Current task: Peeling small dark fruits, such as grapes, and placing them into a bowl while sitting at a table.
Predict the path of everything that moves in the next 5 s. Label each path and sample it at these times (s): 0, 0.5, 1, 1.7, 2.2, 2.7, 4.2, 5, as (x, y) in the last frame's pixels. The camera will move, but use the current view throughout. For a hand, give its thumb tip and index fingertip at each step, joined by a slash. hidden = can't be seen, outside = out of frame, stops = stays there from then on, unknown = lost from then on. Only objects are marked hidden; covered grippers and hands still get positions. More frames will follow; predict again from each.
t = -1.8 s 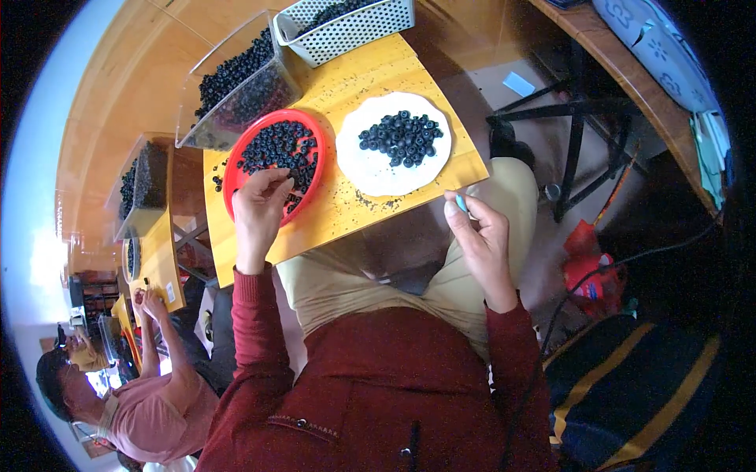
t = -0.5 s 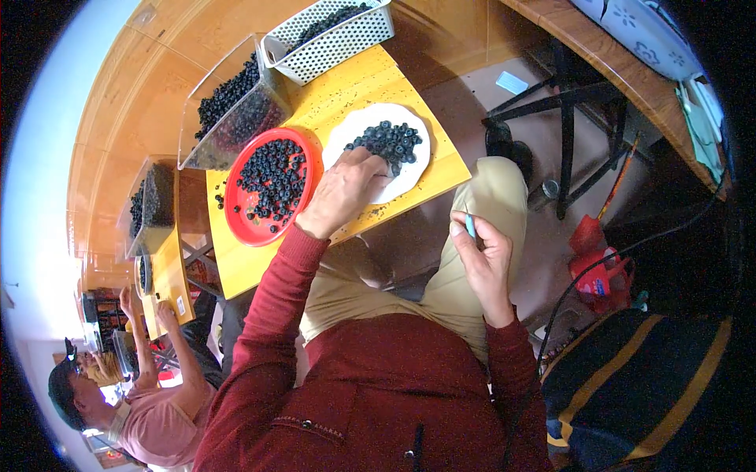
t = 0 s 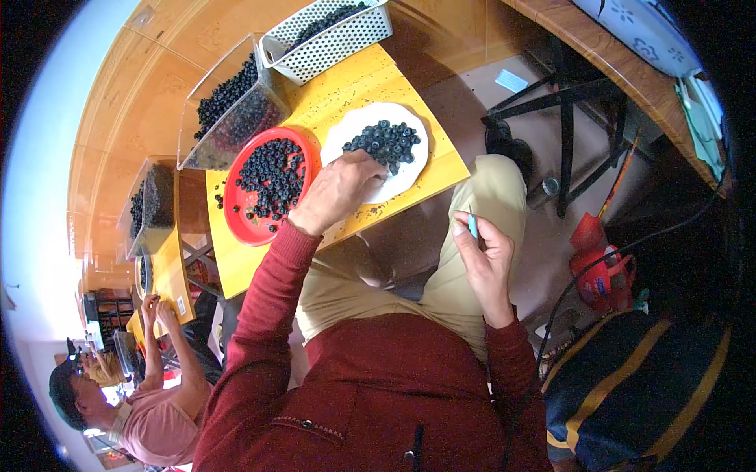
small teal-handled knife: (472, 224) (466, 223) (421, 212) (396, 205) (355, 227) (361, 231) (424, 222) (453, 225)
small dark fruit: hidden (380, 176) (374, 199) (361, 216) (346, 219) (341, 228) hidden hidden
left hand: (372, 182)/(382, 174) (375, 179)/(380, 169) (374, 207)/(372, 190) (358, 223)/(356, 211) (342, 226)/(333, 218) (338, 232)/(321, 232) (275, 208)/(270, 201) (398, 172)/(391, 157)
right hand: (455, 226)/(455, 216) (447, 225)/(446, 215) (402, 214)/(402, 216) (376, 210)/(371, 212) (349, 234)/(347, 209) (356, 234)/(355, 212) (406, 230)/(406, 230) (437, 230)/(433, 230)

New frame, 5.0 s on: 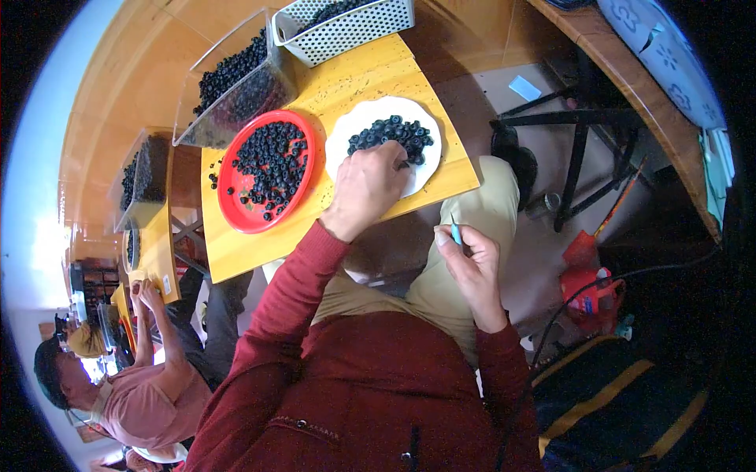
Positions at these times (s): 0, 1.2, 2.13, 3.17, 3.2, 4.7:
small teal-handled knife: (456, 234) (401, 205) (390, 203) (361, 236) (362, 237) (431, 239)
small dark fruit: (404, 164) (370, 199) (353, 220) (341, 230) (342, 231) hidden
left hand: (405, 172)/(399, 155) (360, 206)/(368, 187) (345, 225)/(339, 217) (335, 233)/(313, 230) (335, 233)/(313, 230) (368, 181)/(362, 163)
right hand: (439, 237)/(435, 236) (384, 210)/(381, 209) (368, 214)/(367, 208) (353, 244)/(357, 222) (354, 244)/(358, 222) (417, 246)/(422, 225)

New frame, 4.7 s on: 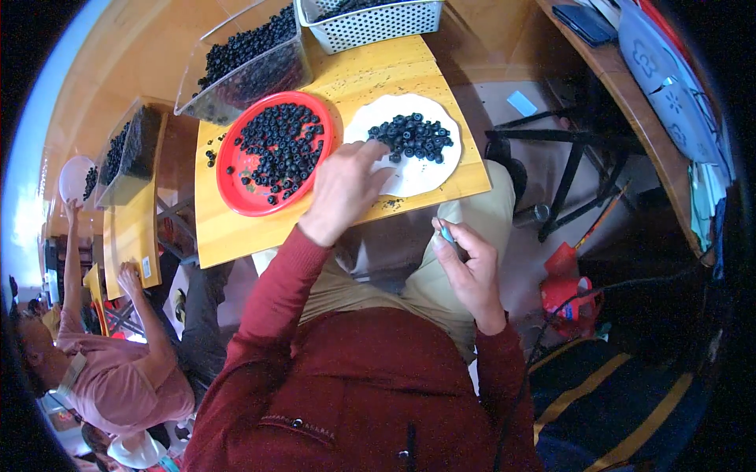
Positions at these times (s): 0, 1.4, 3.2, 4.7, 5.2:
small teal-handled knife: (446, 235) (446, 225) (413, 211) (452, 230) (452, 228)
small dark fruit: hidden (391, 180) (380, 212) hidden hidden
left hand: (386, 172)/(383, 154) (378, 186)/(384, 169) (371, 218)/(371, 207) (312, 185)/(305, 177) (323, 192)/(310, 165)
right hand: (434, 240)/(437, 221) (432, 231)/(432, 218) (405, 220)/(406, 200) (453, 227)/(456, 216) (451, 222)/(454, 214)

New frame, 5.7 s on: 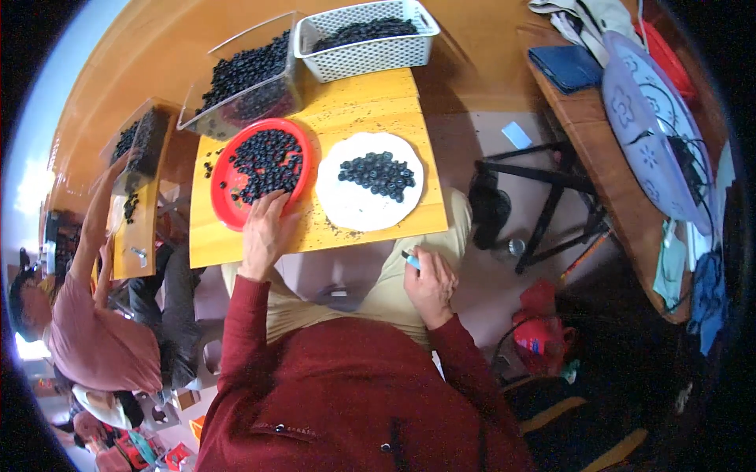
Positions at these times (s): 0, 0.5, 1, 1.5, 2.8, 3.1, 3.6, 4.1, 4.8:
small teal-handled knife: (413, 261) (418, 267) (423, 272) (424, 272) (431, 274) stops
right hand: (413, 257)/(417, 250) (419, 261)/(424, 258) (426, 266)/(430, 265) (429, 267)/(432, 267) (434, 272)/(439, 271) stops

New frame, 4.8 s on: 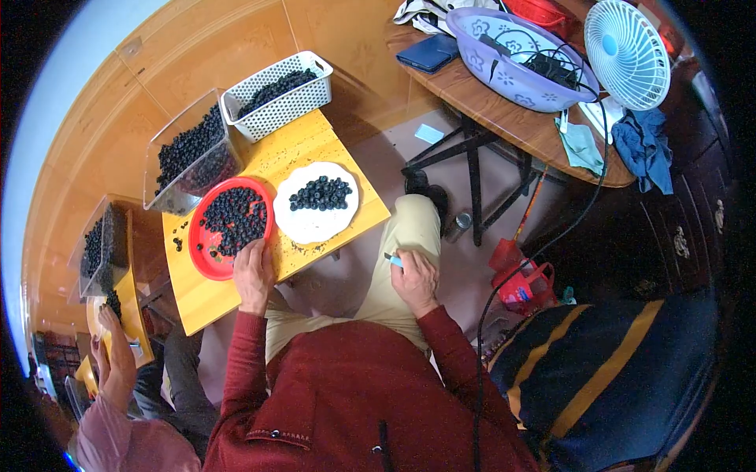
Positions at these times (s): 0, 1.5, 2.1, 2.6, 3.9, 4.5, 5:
small teal-handled knife: (396, 261) (387, 253) (379, 222) (375, 218) (402, 265) (404, 269) (412, 265)
small dark fruit: hidden hidden hidden hidden hidden (334, 219) (320, 210)
left hand: (265, 250)/(262, 242) (272, 258)/(268, 244) (278, 257)/(271, 245) (276, 262)/(271, 251) (335, 221)/(339, 209) (335, 224)/(336, 215) (316, 215)/(316, 203)
right hand: (397, 257)/(401, 255) (387, 256)/(387, 244) (366, 221)/(374, 219) (357, 220)/(364, 230) (386, 264)/(383, 264) (389, 267)/(386, 266) (396, 264)/(394, 264)

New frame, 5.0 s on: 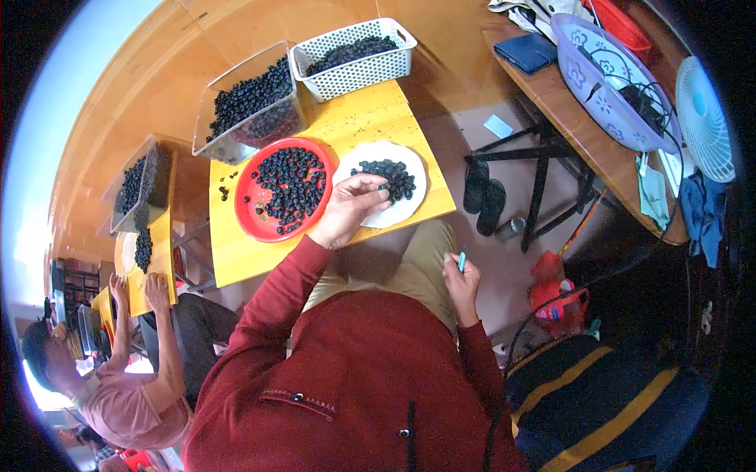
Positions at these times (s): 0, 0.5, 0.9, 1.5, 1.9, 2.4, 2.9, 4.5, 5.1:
small teal-handled knife: (462, 262) (462, 277) (444, 259) (380, 231) (378, 226) (369, 235) (363, 241) (378, 251) (394, 248)
small dark fruit: (385, 189) (375, 186) (361, 193) (348, 215) (355, 222) (348, 225) (351, 229) (363, 241) (375, 246)
left hand: (380, 193)/(382, 181) (366, 189)/(370, 180) (350, 196)/(354, 188) (335, 216)/(341, 208) (343, 222)/(353, 218) (336, 227)/(343, 222) (337, 230)/(345, 227) (350, 240)/(357, 236) (363, 245)/(371, 240)
right hand: (447, 257)/(445, 256) (448, 271)/(446, 273) (426, 254)/(426, 251) (366, 234)/(372, 218) (359, 227)/(360, 223) (362, 236)/(365, 220) (358, 245)/(360, 224) (375, 256)/(378, 237) (380, 252)/(383, 237)

